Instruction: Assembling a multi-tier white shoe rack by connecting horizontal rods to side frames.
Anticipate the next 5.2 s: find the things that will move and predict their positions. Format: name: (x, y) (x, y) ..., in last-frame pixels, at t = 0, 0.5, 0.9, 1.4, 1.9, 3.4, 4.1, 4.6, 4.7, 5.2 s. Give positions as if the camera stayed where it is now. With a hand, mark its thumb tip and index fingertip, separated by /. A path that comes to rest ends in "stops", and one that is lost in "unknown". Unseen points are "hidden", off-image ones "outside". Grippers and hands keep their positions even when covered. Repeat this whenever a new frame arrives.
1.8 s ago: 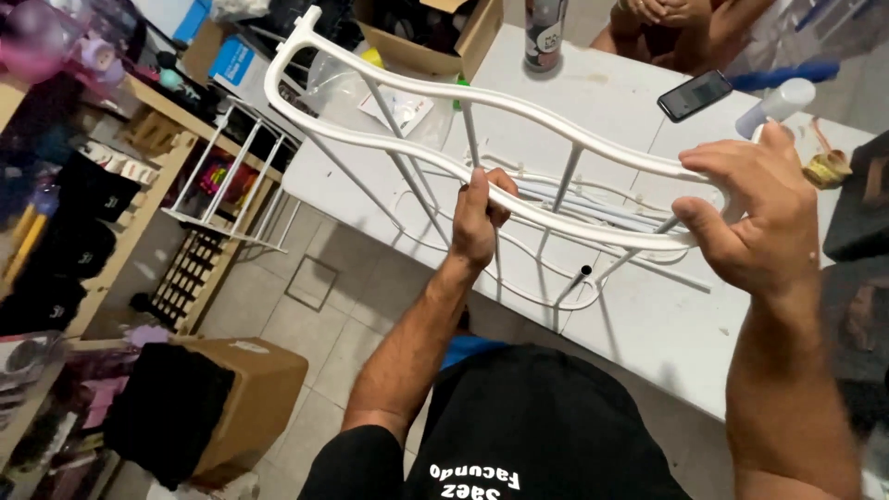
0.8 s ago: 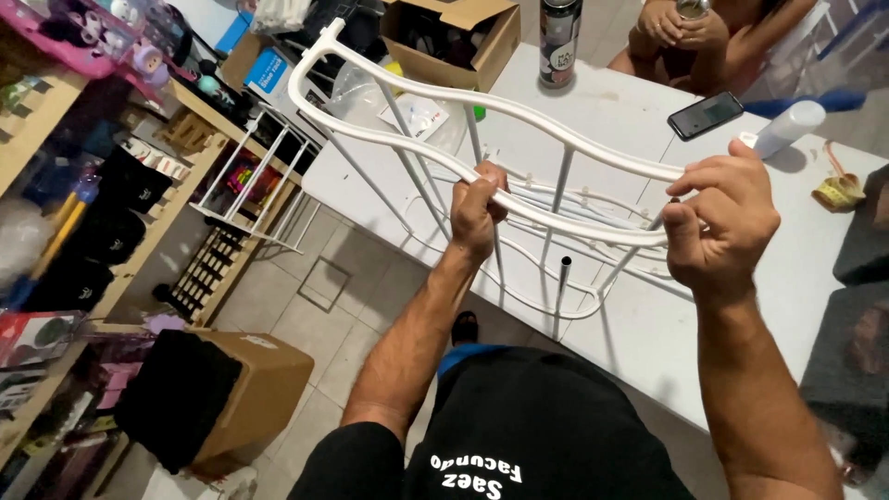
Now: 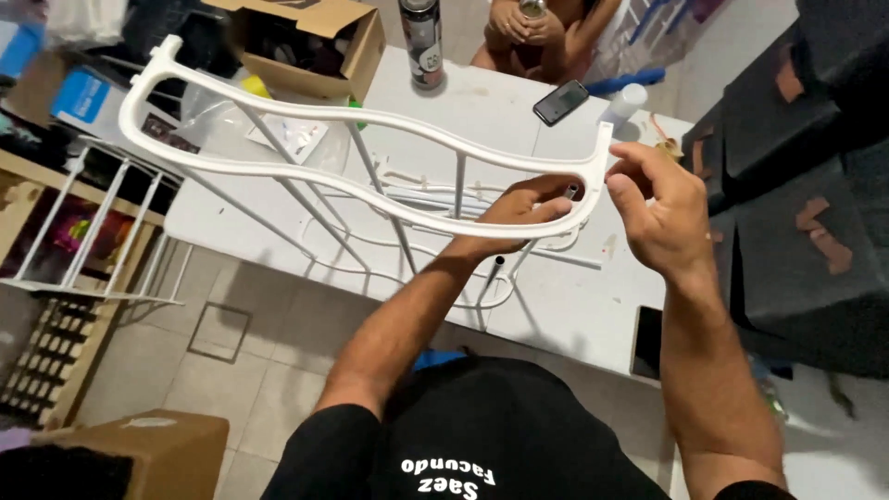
white shoe rack section with wavy side frames: (389, 201) (371, 189) (362, 188) (353, 195) (350, 190) (340, 181) stops
left hand: (570, 199)/(581, 183) (584, 188)/(589, 211) (576, 187)/(600, 202) (585, 185)/(584, 209) (486, 257)/(519, 252) (519, 251)/(533, 248) (528, 248)/(533, 249) (523, 241)/(534, 249) (524, 243)/(535, 250) (513, 242)/(534, 248)
right hand: (615, 172)/(614, 149) (595, 182)/(602, 163) (591, 188)/(598, 177) (595, 196)/(593, 182) (517, 253)/(507, 240) (507, 241)/(500, 232) (508, 237)/(508, 224) (511, 236)/(509, 218) (512, 235)/(510, 218) (501, 244)/(500, 227)

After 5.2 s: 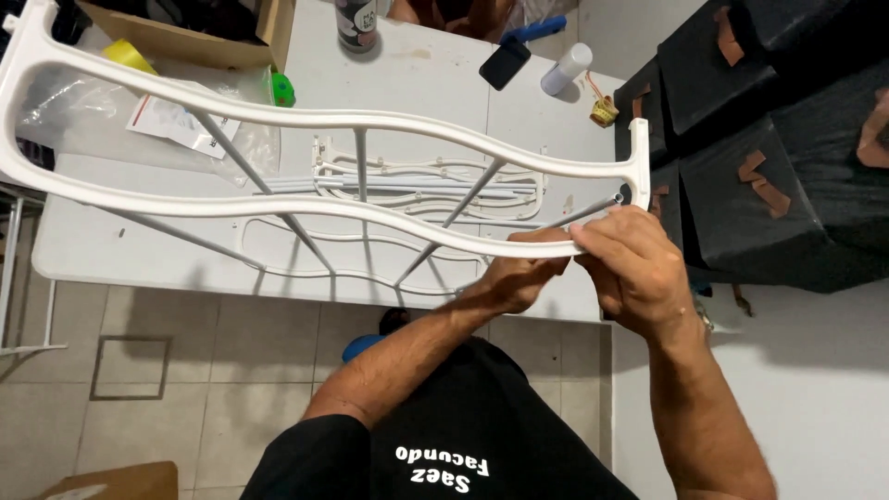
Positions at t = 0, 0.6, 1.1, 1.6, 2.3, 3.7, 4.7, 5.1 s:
white shoe rack section with wavy side frames: (354, 197) (352, 197) (347, 207) (347, 207) (347, 204) (373, 227) (371, 226) (446, 222)
left hand: (570, 246)/(583, 246) (601, 195)/(608, 202) (594, 200)/(598, 210) (597, 199)/(600, 209) (591, 200)/(606, 206) (428, 203)/(392, 141) (172, 247)/(129, 224) (209, 208)/(224, 190)
right hand: (567, 253)/(568, 236) (638, 196)/(656, 150) (638, 211)/(624, 173) (636, 209)/(626, 173) (635, 211)/(623, 173) (488, 210)/(490, 135) (555, 216)/(556, 161) unknown

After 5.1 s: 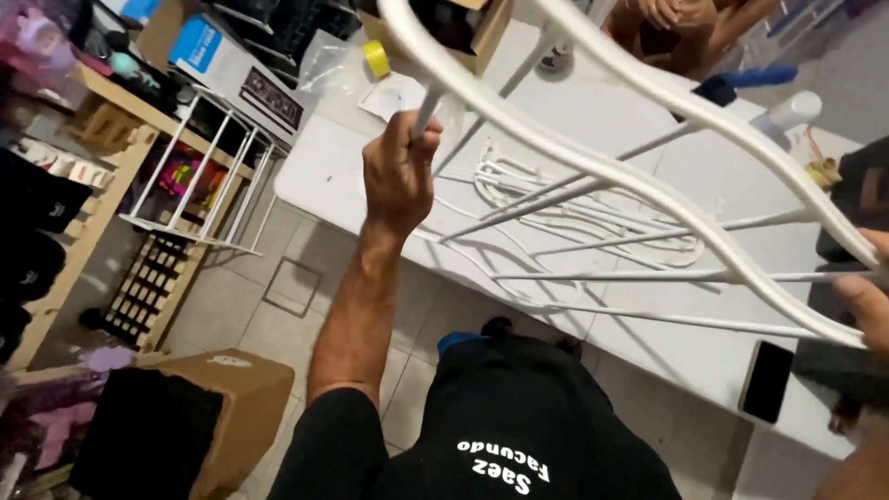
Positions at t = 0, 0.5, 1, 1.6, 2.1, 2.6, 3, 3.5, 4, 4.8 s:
white shoe rack section with wavy side frames: (604, 208) (586, 204) (614, 248) (616, 262) (631, 230) (595, 264) (599, 300) (633, 253) (626, 256) (657, 193)
left hand: (431, 142)/(436, 141) (802, 245)/(787, 240) (747, 266)/(748, 239) (460, 143)/(471, 142) (463, 130)/(486, 157) (430, 169)/(449, 149) (419, 251)/(424, 250) (458, 181)/(484, 219) (442, 200)/(442, 202) (486, 48)/(498, 65)

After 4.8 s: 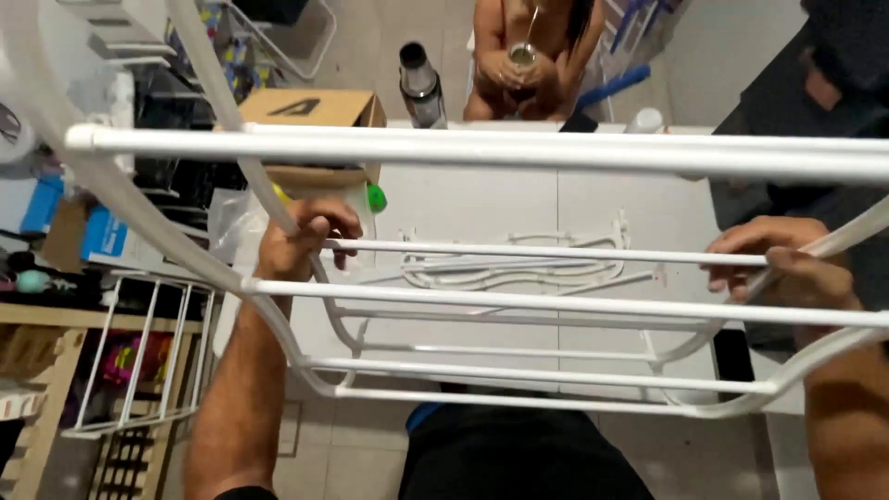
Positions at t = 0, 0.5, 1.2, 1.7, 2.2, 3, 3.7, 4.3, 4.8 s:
white shoe rack section with wavy side frames: (528, 285) (530, 264) (522, 254) (535, 226) (513, 231) (526, 219) (535, 223) (531, 240) (527, 258)
left hand: (326, 222)/(351, 218) (339, 230)/(358, 220) (269, 340)/(345, 345) (299, 326)/(366, 314) (375, 333)/(377, 347) (332, 314)/(347, 334) (355, 350)/(362, 365) (353, 333)/(365, 346) (325, 385)/(315, 312)
right hand: (764, 247)/(720, 252) (718, 232)/(692, 241) (796, 326)/(715, 334) (787, 287)/(766, 315) (717, 284)/(664, 276) (748, 272)/(708, 276) (688, 338)/(670, 347) (692, 340)/(676, 329) (791, 353)/(742, 328)

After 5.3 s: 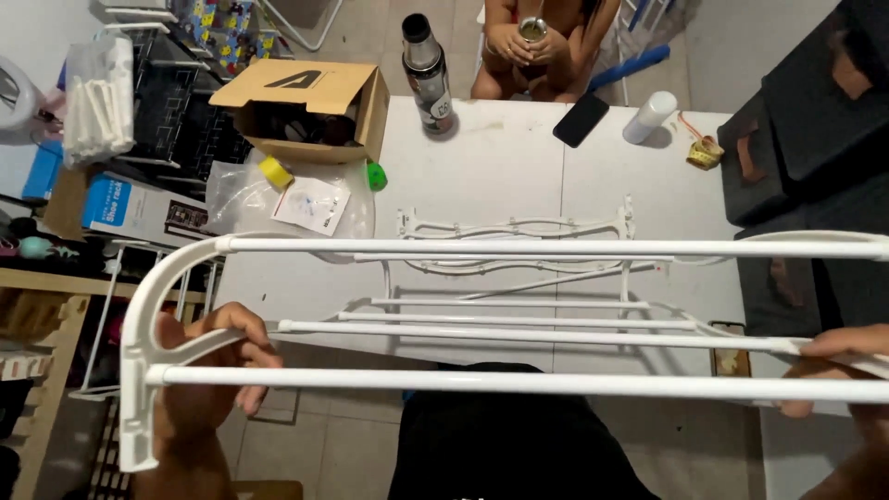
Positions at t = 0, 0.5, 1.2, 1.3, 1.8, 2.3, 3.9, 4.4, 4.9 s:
white shoe rack section with wavy side frames: (521, 312) (524, 275) (542, 290) (563, 286) (558, 300) (591, 309) hidden (520, 286) (507, 282)
left hand: (172, 324)/(260, 351) (263, 274)/(315, 288) (258, 274)/(286, 261) (248, 301)/(248, 273) (788, 310)/(827, 279) (807, 306)/(819, 298) (135, 242)/(203, 186) (255, 285)/(307, 226) (257, 298)/(305, 242)
right hand: (819, 460)/(799, 334) (778, 333)/(733, 293) (791, 331)/(860, 253) (808, 338)/(836, 254) (759, 305)/(809, 250) (781, 324)/(806, 262) unknown

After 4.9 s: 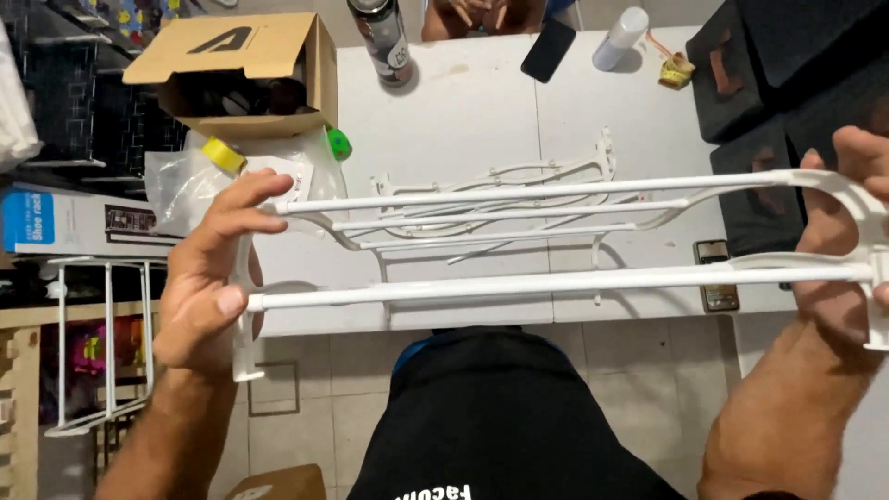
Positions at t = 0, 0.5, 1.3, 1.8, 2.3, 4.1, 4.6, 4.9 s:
white shoe rack section with wavy side frames: (521, 236) (533, 259) (536, 293) (531, 318) (536, 251) outside outside (95, 356)
left hand: (239, 306)/(280, 230) (204, 282)/(255, 225) (173, 309)/(239, 229) (319, 274)/(351, 269) (280, 276)/(324, 242) outside outside (105, 453)/(120, 460)
right hand: (879, 273)/(875, 183) (852, 210)/(838, 195) (794, 309)/(842, 193) (715, 253)/(681, 255) (801, 219)/(752, 192) outside (14, 265)/(22, 270) (85, 259)/(92, 254)

